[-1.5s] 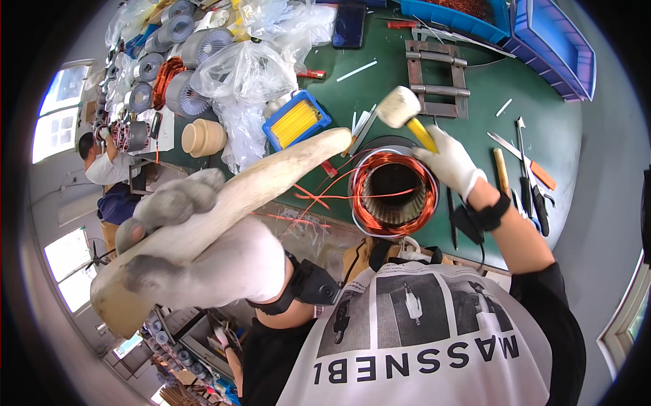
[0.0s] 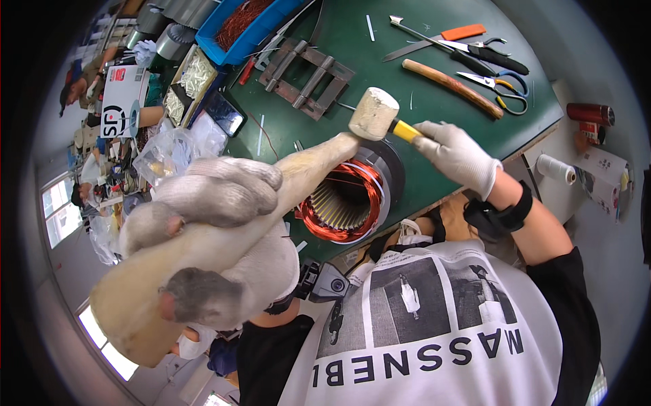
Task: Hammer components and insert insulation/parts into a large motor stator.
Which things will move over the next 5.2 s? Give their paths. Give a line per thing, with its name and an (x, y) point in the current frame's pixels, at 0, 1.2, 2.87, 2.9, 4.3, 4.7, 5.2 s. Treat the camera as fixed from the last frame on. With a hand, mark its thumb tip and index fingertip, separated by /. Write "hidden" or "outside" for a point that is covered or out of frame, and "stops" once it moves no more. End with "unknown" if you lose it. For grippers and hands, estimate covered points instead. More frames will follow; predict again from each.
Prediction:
white mallet with yellow and black handle: (401, 129) (450, 172) (383, 125) (387, 120) (379, 91) (412, 128) (427, 94)
long pale shaping stick: (254, 208) (412, 278) (199, 225) (196, 214) (198, 197) (208, 204) (178, 205)
left hand: (169, 318)/(172, 208) outside/(439, 287) (146, 330)/(139, 279) (143, 324)/(137, 267) (154, 327)/(124, 214) (189, 314)/(144, 193) (114, 287)/(100, 204)
right hand: (418, 142)/(414, 136) (457, 187)/(453, 176) (390, 139)/(397, 135) (393, 133)/(400, 132) (395, 93)/(404, 96) (430, 134)/(440, 134) (314, 182)/(272, 122)

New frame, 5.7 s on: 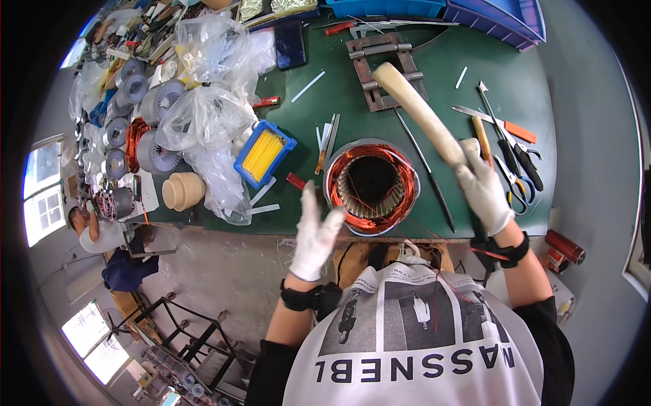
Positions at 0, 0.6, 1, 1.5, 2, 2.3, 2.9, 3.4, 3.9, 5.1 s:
long pale shaping stick: (420, 114) (407, 123) (399, 155) (393, 151) (400, 111) (386, 130) (408, 126) (412, 135) (417, 144) (417, 144)
left hand: (343, 211)/(310, 182) (333, 192)/(314, 163) (343, 201)/(326, 165) (330, 176)/(324, 159) (346, 196)/(323, 158) (323, 193)/(319, 167) (355, 208)/(322, 158) (321, 92)/(337, 96) (268, 222)/(264, 213) (320, 241)/(321, 229)
right hand: (454, 172)/(456, 148) (452, 172)/(451, 148) (449, 186)/(445, 160) (440, 186)/(435, 158) (442, 159)/(437, 134) (439, 154)/(427, 125) (445, 165)/(442, 138) (381, 147)/(382, 134) (391, 252)/(377, 225) (441, 194)/(443, 187)

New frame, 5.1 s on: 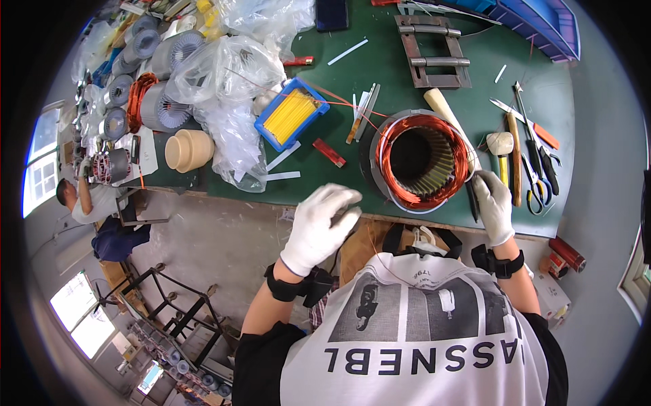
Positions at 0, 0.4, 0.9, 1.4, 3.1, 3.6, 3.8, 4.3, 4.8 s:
stool with plaid cushion: (319, 310) (319, 310) (319, 310) (319, 310) (357, 265) (344, 275) hidden hidden hidden
left hand: (355, 214)/(357, 201) (422, 203)/(413, 201) (418, 198)/(416, 187) (330, 237)/(331, 237) (400, 236)/(402, 234) (321, 195)/(319, 190) (327, 186)/(325, 181) (343, 223)/(344, 219) (394, 192)/(395, 189)
right hand: (476, 180)/(477, 173) (463, 176)/(466, 154) (462, 173)/(466, 153) (469, 155)/(476, 130) (470, 208)/(455, 190) (439, 218)/(436, 195) (445, 233)/(452, 219) (445, 266)/(441, 264) (448, 233)/(445, 234)

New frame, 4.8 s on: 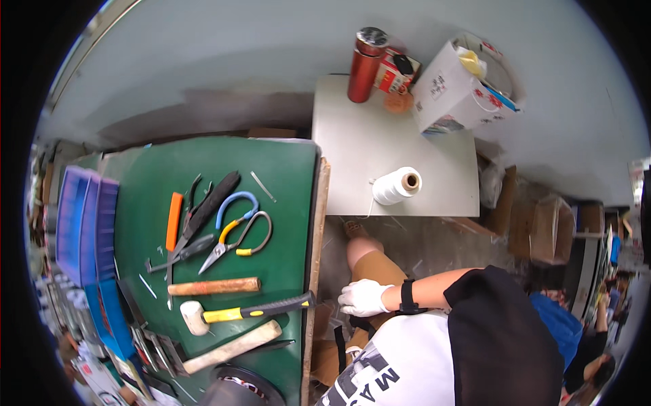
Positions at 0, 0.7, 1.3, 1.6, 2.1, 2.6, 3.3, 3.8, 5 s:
motor stator with copper windings: (239, 394) (239, 394) outside outside outside stops
long metal rod tool with black handle: (259, 348) (259, 348) (259, 348) (259, 348) (259, 348) (232, 334) (276, 300) (282, 308) (312, 399)
left hand: (300, 360)/(299, 355) outside/(317, 400) outside outside unknown
right hand: (344, 310)/(348, 306) (343, 345)/(345, 339) (339, 353)/(333, 346) (289, 349)/(278, 339) (238, 329)/(232, 314) (243, 334)/(235, 330) (291, 305)/(279, 292) (292, 314)/(282, 301) (345, 397)/outside

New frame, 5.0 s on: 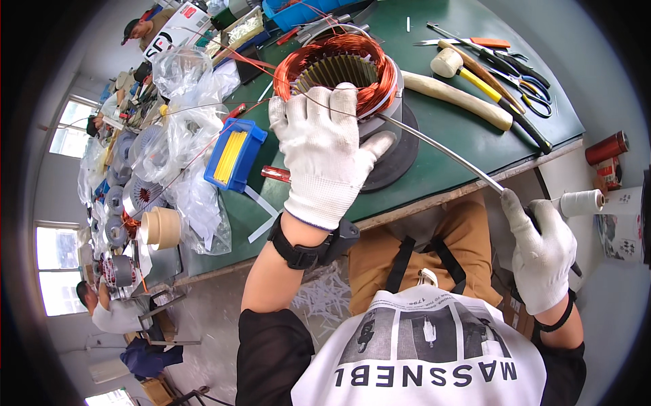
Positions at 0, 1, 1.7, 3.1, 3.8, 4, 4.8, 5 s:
motor stator with copper windings: (341, 99) (340, 98) (340, 97) (354, 93) (360, 95) (354, 96) (355, 96) (360, 98)
long metal rod tool with black handle: (498, 189) (503, 174) (498, 183) (471, 209) (504, 207) (490, 197) (457, 179) (465, 197)
left hand: (382, 137)/(348, 86) (377, 140)/(342, 96) (361, 126)/(329, 110) (343, 108)/(326, 118) (396, 142)/(359, 88) (385, 143)/(362, 99) (385, 135)/(360, 102) (370, 147)/(348, 114)
right hand: (526, 224)/(508, 189) (529, 205)/(514, 176) (528, 220)/(515, 182) (497, 250)/(484, 211) (531, 241)/(526, 205) (515, 233)/(512, 196) (480, 208)/(472, 175) (495, 234)/(487, 196)

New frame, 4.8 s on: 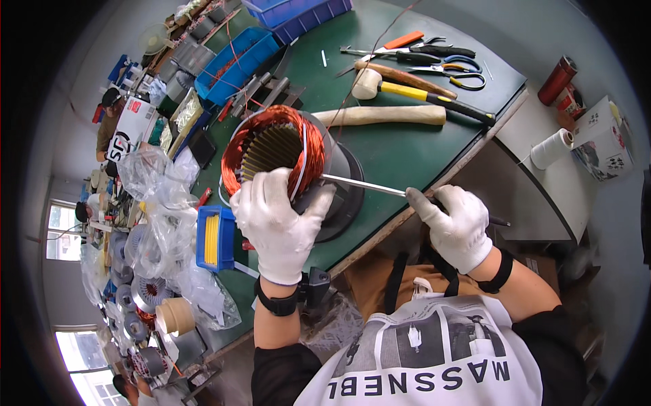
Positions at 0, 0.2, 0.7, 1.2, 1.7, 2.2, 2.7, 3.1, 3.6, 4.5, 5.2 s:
motor stator with copper windings: (283, 164) (281, 166) (280, 163) (283, 164) (264, 174) (287, 155) (287, 155) (287, 155) (287, 155) (287, 155) (282, 157)
long metal rod tool with black handle: (407, 194) (421, 208) (442, 212) (413, 193) (474, 203) (512, 211) (512, 258) (486, 249) (481, 247) (433, 200) (405, 170)
left hand: (321, 187)/(286, 170) (311, 204)/(280, 186) (315, 186)/(288, 175) (318, 188)/(290, 175) (287, 168)/(259, 162) (298, 186)/(270, 179) (252, 153)/(246, 155) (258, 123)/(250, 121) (367, 71)/(352, 60) (316, 232)/(270, 203) (331, 191)/(288, 163)
right hand: (434, 214)/(410, 190) (454, 233)/(427, 206) (478, 240)/(456, 207) (434, 218)/(424, 196) (363, 200)/(347, 180) (515, 225)/(514, 221) (513, 263)/(509, 262) (489, 252)/(486, 254) (485, 250)/(482, 251) (471, 219)/(442, 199) (440, 189)/(407, 168)

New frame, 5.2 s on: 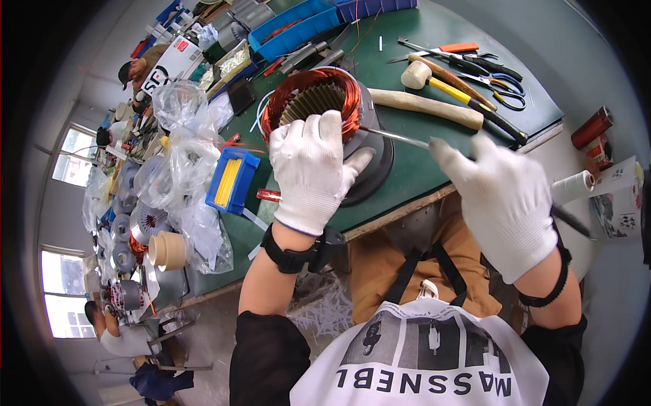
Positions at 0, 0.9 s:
long metal rod tool with black handle: (442, 150) (442, 166)

